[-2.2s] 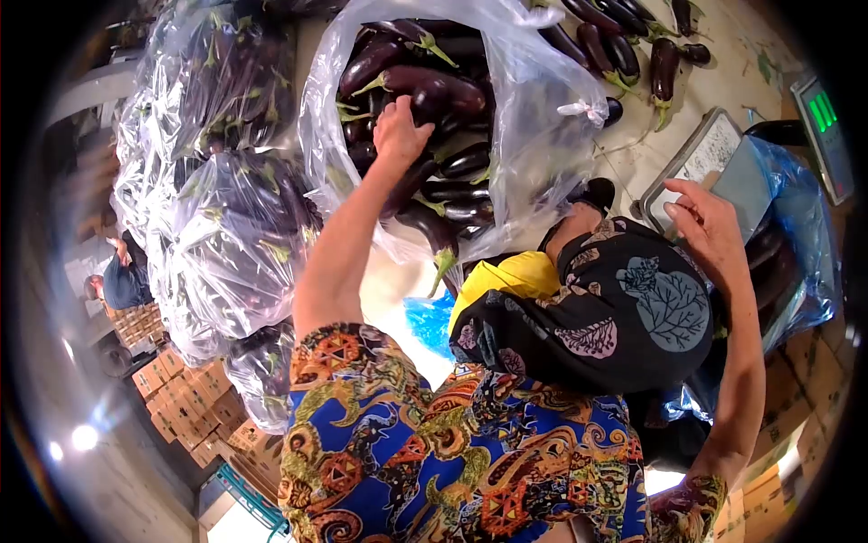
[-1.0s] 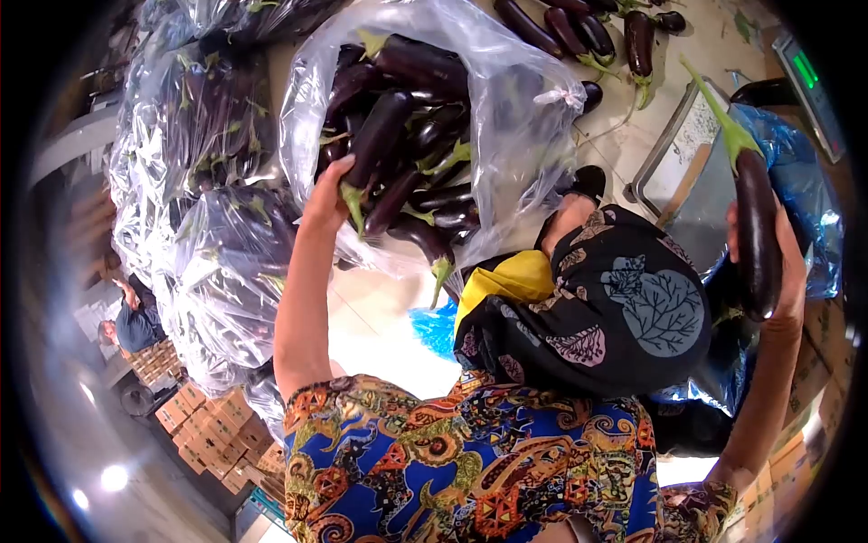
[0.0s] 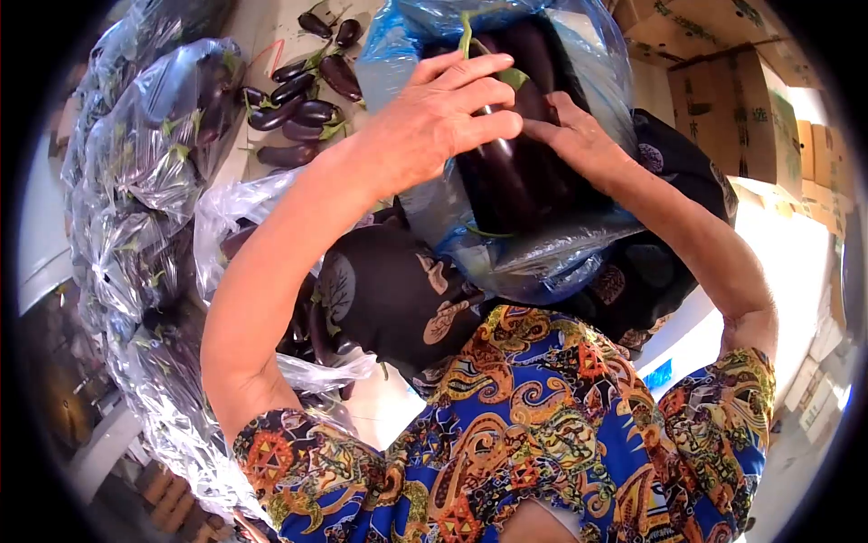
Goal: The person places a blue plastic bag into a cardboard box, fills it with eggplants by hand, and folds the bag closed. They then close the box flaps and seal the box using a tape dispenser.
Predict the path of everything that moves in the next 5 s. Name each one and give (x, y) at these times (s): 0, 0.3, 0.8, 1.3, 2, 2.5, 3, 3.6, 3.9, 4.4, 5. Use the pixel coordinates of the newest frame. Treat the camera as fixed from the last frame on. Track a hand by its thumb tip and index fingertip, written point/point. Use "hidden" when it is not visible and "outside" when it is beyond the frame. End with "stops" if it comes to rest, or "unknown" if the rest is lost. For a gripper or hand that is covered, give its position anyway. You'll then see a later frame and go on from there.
long purple eggplant with long green stem: (540, 147) (521, 161) (517, 157) (511, 162) stops
long purple eggplant with bent stem: (494, 170) (472, 168) (471, 173) (470, 161) (470, 161) (470, 161) (470, 161) (472, 175) (481, 185) (282, 181) (307, 285)
left hand: (460, 123)/(508, 124) (462, 121)/(483, 95) (453, 99)/(455, 70) (356, 82)/(355, 73) (340, 82)/(339, 70) (340, 92)/(340, 81) (379, 87)/(378, 70) (461, 96)/(461, 60) (495, 97)/(496, 69) (250, 102)/(254, 87) (286, 257)/(280, 250)
right hand: (522, 125)/(540, 110) (511, 156)/(542, 125) (539, 139)/(563, 128) (614, 55)/(616, 31) (608, 55)/(608, 33) (577, 74)/(576, 55) (517, 156)/(527, 109) (500, 138)/(518, 101) (501, 134)/(515, 94) (495, 130)/(507, 92) (526, 91)/(528, 60)

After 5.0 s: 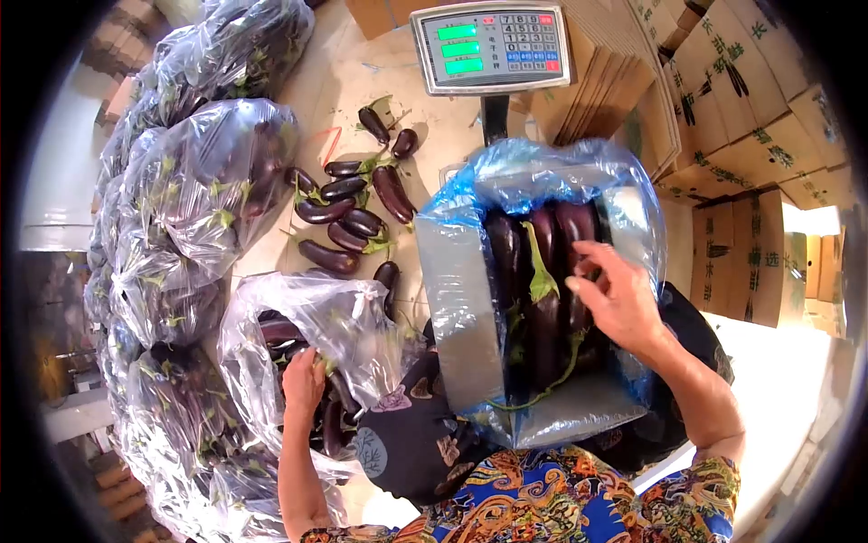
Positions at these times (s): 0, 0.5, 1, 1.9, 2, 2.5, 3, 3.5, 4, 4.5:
blue plastic bag: (542, 292) (542, 292) (544, 286) (543, 293) (546, 315) (557, 325) (554, 333) (556, 331) (553, 315) (568, 302)
left hand: (322, 363)/(316, 354) (430, 229)/(412, 183) (473, 214)/(455, 181) (474, 215)/(457, 216) (501, 308)/(489, 295) (491, 319)/(503, 269) (499, 437)/(531, 374) (526, 350)/(516, 344) (506, 386)/(505, 377) (525, 310)/(532, 304)
right hand: (575, 285)/(582, 249) (637, 227)/(662, 168) (610, 212)/(630, 151) (644, 186)/(633, 181) (637, 252)/(636, 251) (639, 293)/(639, 279) (648, 328)/(664, 287) (655, 351)/(649, 361) (636, 377)/(637, 379) (657, 347)/(649, 333)

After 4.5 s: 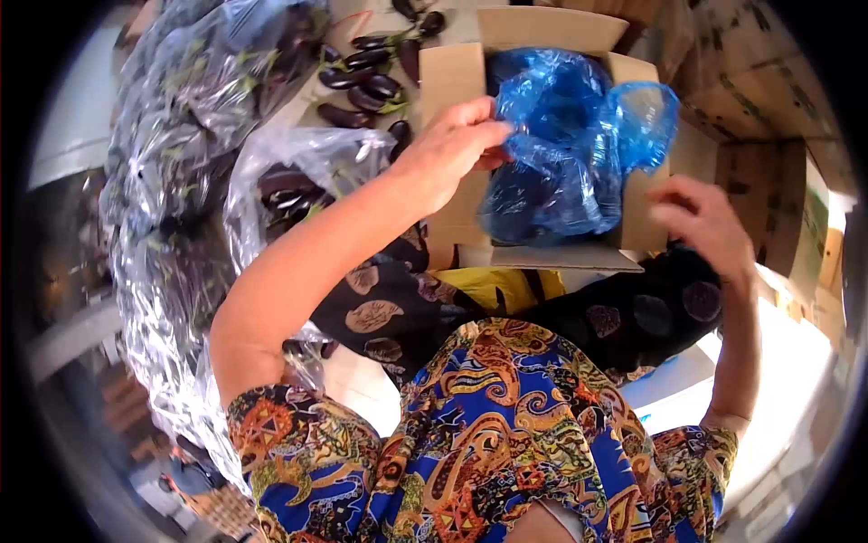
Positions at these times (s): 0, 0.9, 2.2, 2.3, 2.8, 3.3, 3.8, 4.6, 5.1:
blue plastic bag: (567, 147) (567, 155) (549, 135) (553, 139) (556, 146) (554, 152) (543, 120) (544, 125) (535, 157)
left hand: (513, 123)/(523, 125) (530, 79)/(539, 73) (512, 124)/(516, 110) (531, 123)/(531, 87) (519, 161)/(530, 156) (559, 133)/(567, 114) (574, 177)/(586, 168) (566, 257)/(571, 251) (584, 126)/(589, 122)
right hand: (661, 214)/(653, 201) (578, 193)/(570, 182) (594, 126)/(595, 113) (589, 125)/(593, 110) (597, 121)/(592, 123) (595, 112)/(597, 113) (578, 108)/(580, 107) (541, 127)/(544, 123) (542, 138)/(524, 113)

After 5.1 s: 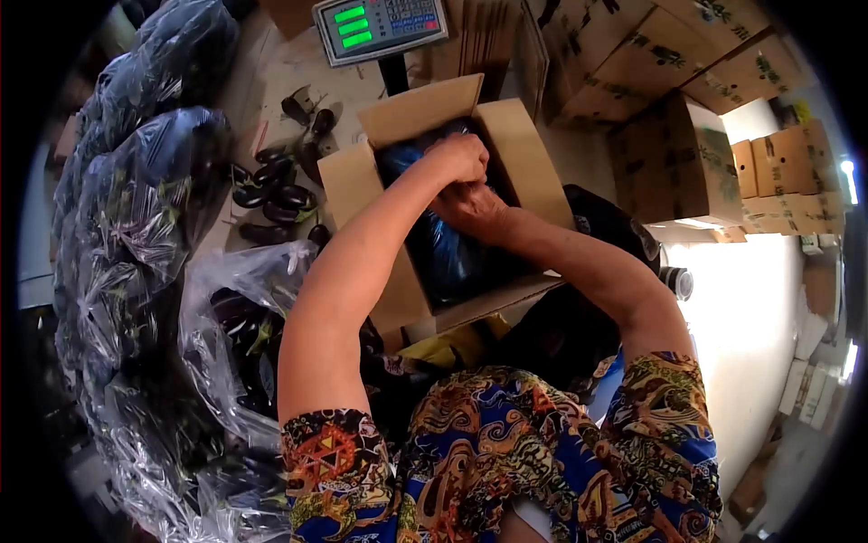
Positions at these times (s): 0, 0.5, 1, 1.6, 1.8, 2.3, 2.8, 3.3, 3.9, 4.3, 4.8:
blue plastic bag: (441, 224) (451, 205) (439, 203) (455, 222) (455, 222) (455, 222) (455, 222) (455, 222) hidden hidden hidden
cardboard box with green print: (445, 214) (445, 214) (445, 214) (444, 225) (441, 219) (448, 217) (421, 218) (423, 205) (430, 198) (441, 197) (462, 221)
left hand: (476, 179)/(480, 173) (436, 192)/(446, 188) (406, 109)/(410, 77) (428, 187)/(432, 160) (439, 198)/(429, 159) (446, 241)/(442, 161) (431, 223)/(425, 160) (394, 135)/(349, 112) (442, 141)/(425, 103) (441, 133)/(427, 100) (463, 133)/(455, 103)
right hand: (443, 204)/(420, 188) (477, 229)/(457, 206) (460, 213)/(453, 201) (512, 328)/(492, 289) (492, 278)/(493, 262) (531, 191)/(547, 169) (485, 293)/(466, 228) (463, 281)/(447, 217) (457, 295)/(447, 218) (507, 178)/(503, 129) (473, 152)/(478, 104)

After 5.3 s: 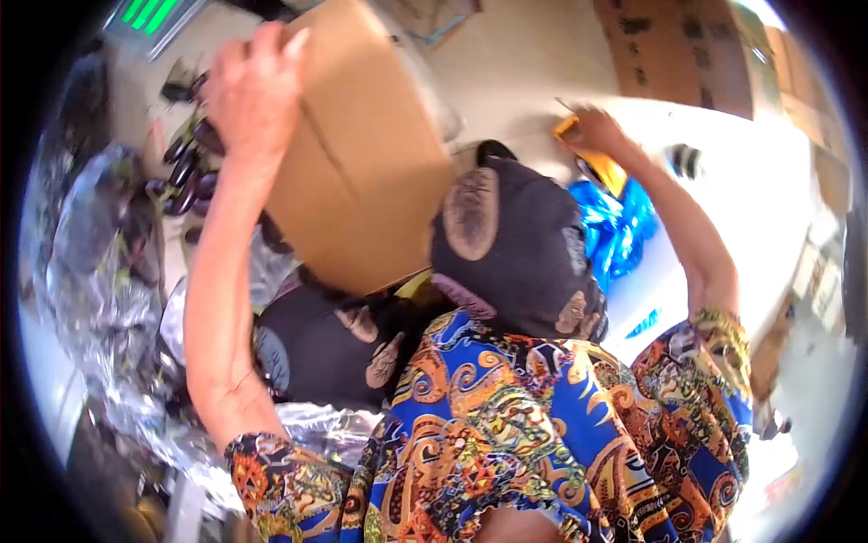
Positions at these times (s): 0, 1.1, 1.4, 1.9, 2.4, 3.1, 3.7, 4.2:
cardboard box with green print: (355, 152) (353, 132) (353, 132) (353, 132) (353, 132) (353, 132) (348, 140) (357, 146)
yellow tape dispenser: (591, 152) (484, 10) (339, 57) (174, 202) (209, 195) (223, 174) (221, 154) (248, 160)
left hand: (299, 39)/(279, 32) (242, 0)/outside (321, 41)/(358, 49) (224, 141)/(238, 142) (231, 180)/(249, 179) (300, 138)/(298, 137) (311, 18)/outside outside/(374, 3)
right hand: (562, 146)/(572, 115) (507, 89)/(533, 7) (452, 102)/(452, 2) (355, 129)/(302, 57) (340, 135)/(312, 77) (353, 130)/(315, 77) (361, 131)/(310, 84) (363, 151)/(290, 97)

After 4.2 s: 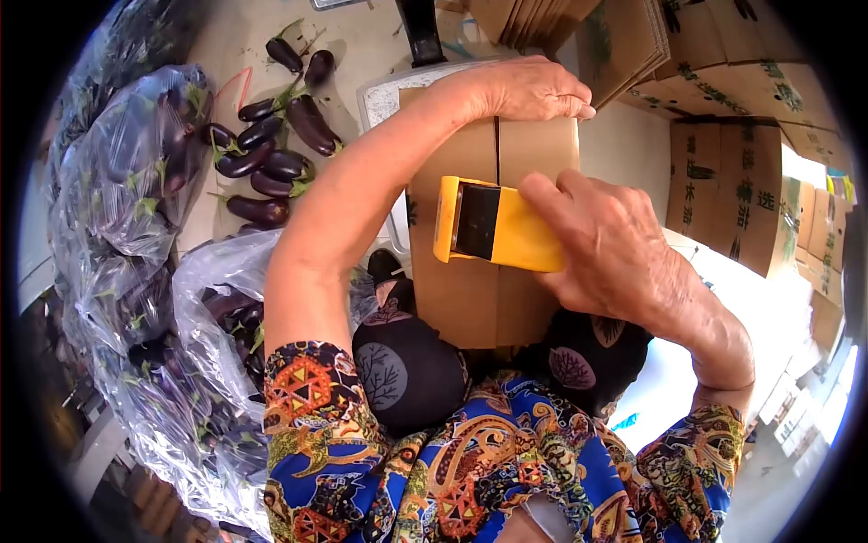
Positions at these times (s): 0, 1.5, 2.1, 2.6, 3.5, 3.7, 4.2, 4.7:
cardboard box with green print: (491, 217) (464, 212) (478, 185) (459, 178) (499, 196) (493, 183) (446, 182) (443, 175)
yellow tape dispenser: (496, 224) (601, 223) (465, 159) (528, 175) (620, 217) (571, 189) (424, 160) (578, 195)
left hand: (587, 114)/(573, 114) (412, 166)/(421, 173) (385, 121)/(407, 117) (394, 109)/(391, 107) (422, 122)/(452, 126) (414, 130)/(435, 140) (403, 125)/(398, 106) (386, 101)/(376, 109)
right hand: (555, 254)/(536, 186) (609, 240)/(624, 208) (520, 182)/(521, 152) (560, 205)/(572, 164) (621, 242)/(636, 205) (590, 220)/(615, 182) (489, 174)/(498, 137) (583, 222)/(604, 193)

